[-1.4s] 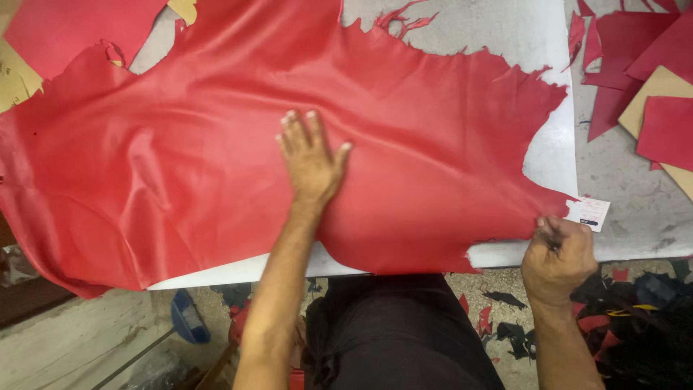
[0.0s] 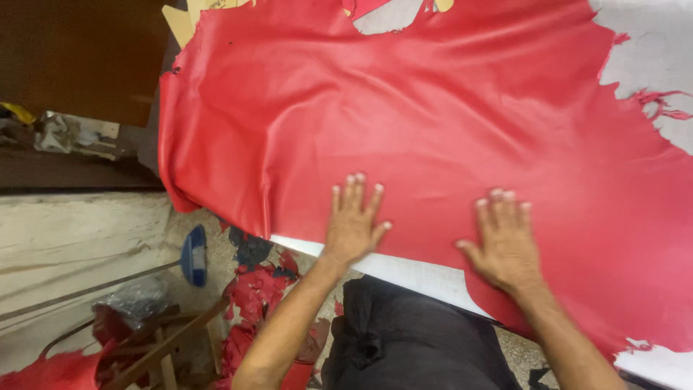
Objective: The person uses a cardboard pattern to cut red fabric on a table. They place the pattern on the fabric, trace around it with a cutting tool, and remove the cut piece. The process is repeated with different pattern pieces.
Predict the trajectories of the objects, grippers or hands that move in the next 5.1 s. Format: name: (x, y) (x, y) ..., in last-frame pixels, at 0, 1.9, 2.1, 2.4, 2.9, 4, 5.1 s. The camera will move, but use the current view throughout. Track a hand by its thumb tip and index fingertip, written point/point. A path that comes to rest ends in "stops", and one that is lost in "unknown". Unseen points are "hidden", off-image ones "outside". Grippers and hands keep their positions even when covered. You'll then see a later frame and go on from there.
large red leather hide: (433, 146) (412, 141) (412, 141) (412, 141) (425, 92) (409, 101) (409, 101)
cardboard shirt pattern marked Fx2 L-Polo: hidden hidden (201, 71) (376, 95) (339, 191) (497, 213) (548, 224)
right hand: (462, 242)/(487, 202) (481, 115)/(507, 76) (486, 112)/(511, 73) (404, 210)/(426, 167) (683, 296)/outside (619, 298)/(645, 278) (634, 301)/(669, 285)

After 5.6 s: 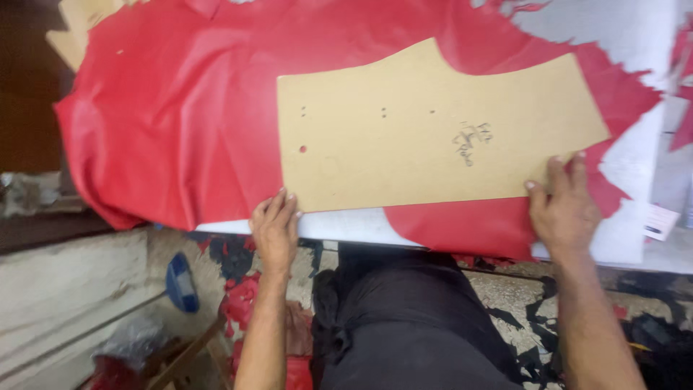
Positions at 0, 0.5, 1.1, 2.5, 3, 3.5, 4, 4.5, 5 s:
large red leather hide: (309, 63) (309, 63) (309, 63) (323, 61) (321, 62) stops
cardboard shirt pattern marked Fx2 L-Polo: (433, 135) (423, 145) (366, 157) (429, 141) (448, 137) (453, 135) (435, 142) (429, 143) (437, 134)
metal cutting knife: (689, 200) (689, 200) (689, 200) (689, 200) (689, 200) (689, 200) (689, 200) (689, 200) (691, 176)
left hand: (299, 213)/(291, 196) (294, 214)/(291, 198) (266, 225)/(239, 209) (294, 216)/(286, 198) (307, 216)/(298, 199) (314, 214)/(303, 197) (310, 212)/(301, 197) (300, 217)/(290, 200) (450, 188)/(451, 160)
right hand: (531, 184)/(556, 159) (530, 199)/(538, 187) (481, 220)/(484, 204) (580, 166)/(593, 153) unknown

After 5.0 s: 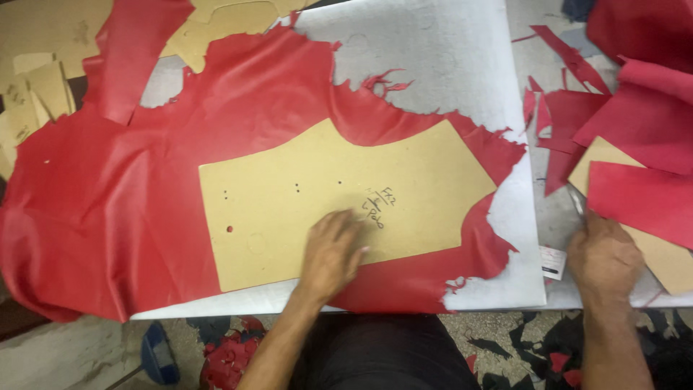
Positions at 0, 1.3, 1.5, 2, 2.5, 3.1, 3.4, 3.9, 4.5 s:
large red leather hide: (238, 143) (238, 143) (238, 143) (238, 143) (242, 163) (230, 164) (237, 165) stops
metal cutting knife: (579, 208) (226, 158) (224, 159) (238, 156) (299, 48) (297, 49) (299, 51) (302, 47) (302, 25)
left hand: (361, 249)/(357, 223) (293, 215)/(254, 178) (293, 216)/(252, 180) (292, 217)/(254, 184) (286, 217)/(247, 177) (263, 120)/(249, 85) (231, 94)/(202, 67) (210, 87)/(207, 78) (194, 84)/(191, 70)
right hand: (587, 231)/(594, 223) (256, 170)/(233, 160) (250, 174)/(228, 161) (258, 159)/(249, 140) (317, 51)/(317, 42) (312, 46)/(315, 46) (310, 47)/(315, 45) (318, 48)/(323, 46) (316, 32)/(322, 29)

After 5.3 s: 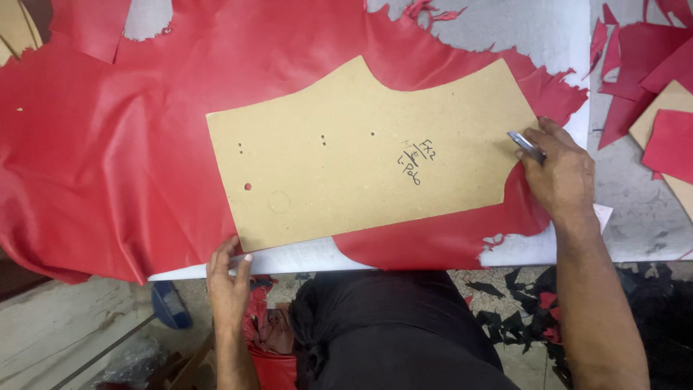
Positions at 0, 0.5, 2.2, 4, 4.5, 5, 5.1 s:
metal cutting knife: (527, 147) (517, 147) (443, 240) hidden (449, 221) (552, 204) (549, 201)
left hand: (248, 258)/(235, 239) (256, 249)/(247, 237) (255, 253)/(246, 238) (274, 255)/(265, 245) (259, 250)/(249, 238) (313, 224)/(315, 210) (373, 213)/(376, 195)
right hand: (524, 151)/(531, 133) (520, 152)/(521, 131) (449, 240)/(448, 226) unknown

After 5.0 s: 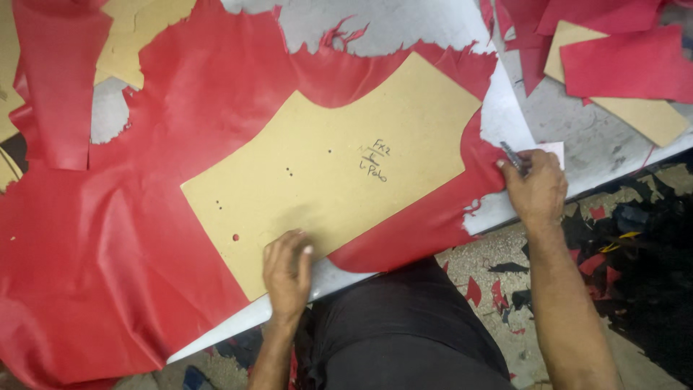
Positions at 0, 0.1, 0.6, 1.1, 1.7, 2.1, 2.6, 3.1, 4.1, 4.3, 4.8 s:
metal cutting knife: (514, 160) (511, 158) (512, 167) (445, 65) (501, 123) (478, 63) (377, 56) (211, 162) (334, 73) (337, 67) (328, 98)
small ragged red leather offcut: hidden hidden hidden hidden (466, 76) (462, 72) hidden hidden (455, 6) stops
left hand: (306, 249)/(304, 236) (356, 220)/(352, 202) (454, 129)/(432, 80) (456, 135)/(424, 77) (459, 135)/(423, 82) (461, 133)/(428, 80) (305, 165)/(259, 147) (284, 187)/(221, 178) (285, 195)/(218, 186) (291, 190)/(237, 169) (362, 153)/(314, 112)
right hand: (503, 163)/(523, 162) (500, 162)/(516, 164) (502, 173)/(515, 174) (458, 76)/(449, 56) (510, 134)/(495, 116) (477, 78)/(485, 55) (400, 64)/(388, 54) (226, 162)/(201, 162) (347, 78)/(322, 83) (348, 74)/(324, 77) (342, 108)/(326, 97)

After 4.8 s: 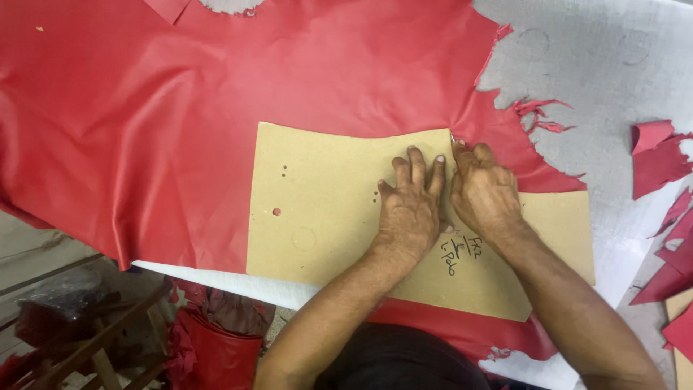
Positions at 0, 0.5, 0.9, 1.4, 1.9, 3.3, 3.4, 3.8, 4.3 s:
metal cutting knife: (459, 148) (539, 192) (647, 188) (370, 259) (281, 139) (278, 280) (296, 281) (466, 305) (563, 340)
left hand: (448, 229)/(438, 156) (449, 230)/(435, 158) (449, 227)/(436, 155) (339, 169)/(347, 153) (338, 174)/(354, 137) (311, 190)/(358, 150) (307, 207)/(353, 153) (296, 227)/(335, 157) (342, 201)/(362, 164)
right hand: (464, 170)/(458, 146) (555, 214)/(523, 190) (650, 207)/(620, 187) (377, 269)/(380, 252) (275, 153)/(288, 137) (280, 298)/(270, 273) (291, 298)/(281, 272) (461, 315)/(445, 293) (556, 345)/(556, 331)

